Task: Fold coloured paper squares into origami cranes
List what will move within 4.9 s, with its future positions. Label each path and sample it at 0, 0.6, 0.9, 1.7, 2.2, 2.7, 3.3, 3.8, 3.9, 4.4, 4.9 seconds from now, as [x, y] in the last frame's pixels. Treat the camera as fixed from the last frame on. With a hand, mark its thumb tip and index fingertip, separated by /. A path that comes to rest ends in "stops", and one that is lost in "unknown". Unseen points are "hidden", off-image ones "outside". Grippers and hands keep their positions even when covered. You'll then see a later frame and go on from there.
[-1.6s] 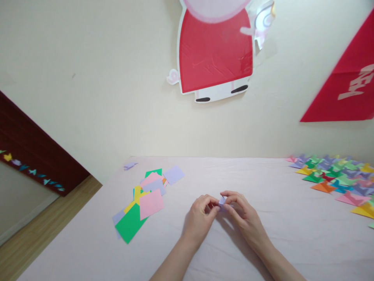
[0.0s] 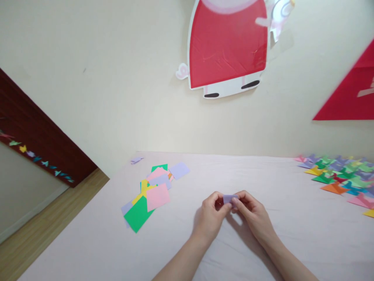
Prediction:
lavender origami paper: [228, 199] [229, 212] [229, 215] [225, 213] [224, 212] [224, 213] [225, 213] [225, 212] [226, 213] [228, 216] [228, 221]
left hand: [230, 205]/[228, 207] [222, 211]/[225, 217] [221, 230]/[230, 224] [217, 230]/[227, 226] [218, 230]/[228, 224] [221, 232]/[230, 223] [220, 232]/[230, 221] [220, 233]/[230, 222] [219, 232]/[229, 222] [231, 238]/[231, 223] [228, 233]/[228, 229]
right hand: [233, 198]/[234, 203] [228, 202]/[228, 202] [229, 204]/[227, 206] [231, 211]/[232, 217] [228, 209]/[230, 214] [228, 208]/[230, 213] [232, 208]/[229, 207] [235, 213]/[228, 207] [237, 213]/[229, 206] [239, 212]/[236, 215] [238, 220]/[232, 224]

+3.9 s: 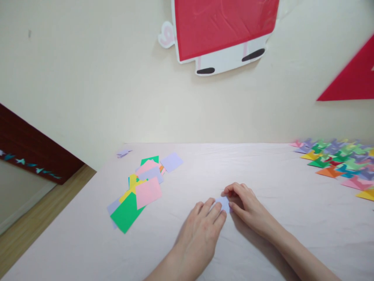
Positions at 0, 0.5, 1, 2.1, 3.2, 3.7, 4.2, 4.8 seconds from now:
lavender origami paper: [223, 205] [225, 208] [225, 213] [223, 210] [224, 211] [224, 214] stops
left hand: [216, 225]/[226, 214] [228, 230]/[228, 215] [225, 225]/[225, 222] [219, 213]/[220, 217] [216, 210]/[219, 214] [216, 211]/[223, 211] [214, 214]/[223, 212] [215, 215]/[223, 211]
right hand: [234, 204]/[225, 198] [236, 203]/[233, 207] [235, 212]/[228, 216] [229, 211]/[230, 217] [233, 211]/[228, 215] [234, 211]/[227, 215] [228, 214]/[226, 214] [228, 213]/[226, 214]

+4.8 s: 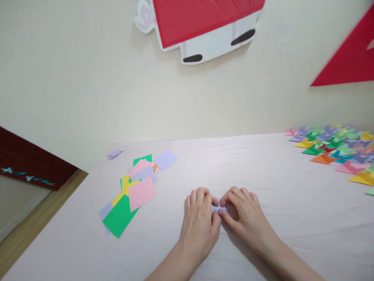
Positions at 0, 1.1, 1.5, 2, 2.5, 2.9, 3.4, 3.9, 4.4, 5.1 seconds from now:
left hand: [211, 211]/[218, 207] [214, 212]/[216, 204] [213, 212]/[214, 200] [208, 221]/[221, 216] [210, 233]/[222, 223] [211, 235]/[221, 227] [213, 238]/[223, 221] [215, 238]/[223, 220] [215, 236]/[221, 219] [212, 234]/[215, 223]
right hand: [224, 208]/[222, 209] [226, 206]/[222, 205] [221, 211]/[222, 212] [228, 214]/[223, 220] [228, 218]/[228, 224] [227, 212]/[227, 218] [227, 210]/[228, 216] [226, 210]/[226, 216] [228, 211]/[224, 214] [236, 217]/[225, 212]

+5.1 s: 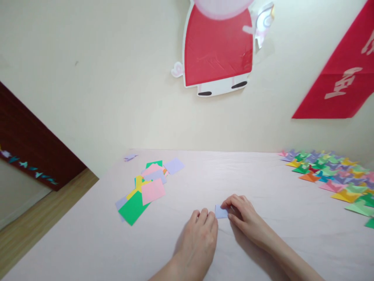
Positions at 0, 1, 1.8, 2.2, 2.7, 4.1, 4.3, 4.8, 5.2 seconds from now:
lavender origami paper: [221, 212] [216, 205] stops
left hand: [212, 230]/[215, 222] [224, 220]/[227, 216] [215, 215]/[213, 215] [209, 206]/[211, 209] [208, 205]/[209, 207] stops
right hand: [233, 217]/[224, 212] [236, 204]/[233, 202] [222, 208]/[217, 213] [219, 208]/[219, 214] [220, 207]/[222, 213] [220, 208]/[219, 210] [219, 209]/[219, 209] [224, 209]/[219, 209] [222, 208]/[219, 210]

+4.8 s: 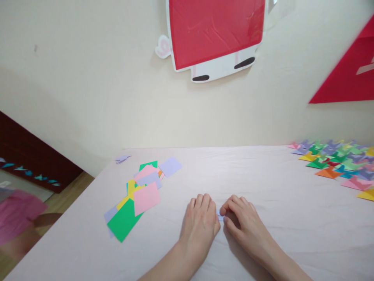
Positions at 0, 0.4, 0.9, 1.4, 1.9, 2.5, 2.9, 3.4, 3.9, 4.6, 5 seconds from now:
lavender origami paper: [220, 216] [218, 216] [218, 215] [216, 218] [220, 215] [218, 213] [218, 205] [217, 191] [221, 196] [221, 205] [220, 205]
left hand: [211, 213]/[213, 212] [210, 216]/[215, 213] [207, 218]/[214, 212] [211, 221]/[219, 213] [219, 217]/[219, 219] [214, 209]/[213, 214] [215, 200]/[214, 202] [216, 192]/[217, 190] [219, 194]/[220, 197] [213, 201]/[219, 200] [210, 207]/[224, 205]
right hand: [230, 217]/[223, 218] [227, 216]/[223, 219] [230, 217]/[222, 217] [230, 217]/[223, 219] [224, 216]/[225, 220] [226, 216]/[230, 225] [222, 199]/[222, 201] [222, 188]/[225, 194] [222, 190]/[225, 196] [227, 198]/[223, 199] [230, 204]/[226, 210]

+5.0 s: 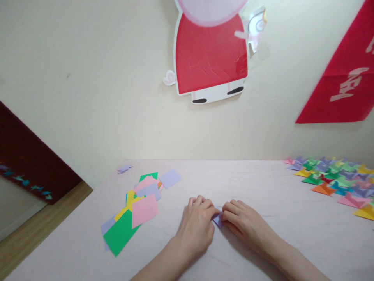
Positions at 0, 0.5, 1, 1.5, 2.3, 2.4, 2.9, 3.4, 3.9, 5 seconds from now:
lavender origami paper: [218, 219] [223, 219] [224, 219] [219, 216] [220, 218] [219, 218] [220, 218] [218, 198] [221, 205] [218, 208]
left hand: [208, 221]/[222, 219] [218, 216]/[220, 218] [222, 213]/[222, 214] [216, 212]/[220, 215] [216, 209]/[220, 213] [216, 208]/[220, 213] [218, 211]/[221, 211] [220, 201]/[213, 189] [224, 213]/[228, 202] [223, 200]/[219, 201]
right hand: [228, 218]/[223, 225] [235, 216]/[225, 219] [229, 212]/[226, 216] [223, 211]/[224, 214] [221, 210]/[225, 216] [221, 211]/[224, 215] [222, 210]/[225, 214] [223, 199]/[227, 206] [223, 203]/[218, 203] [225, 198]/[229, 208]

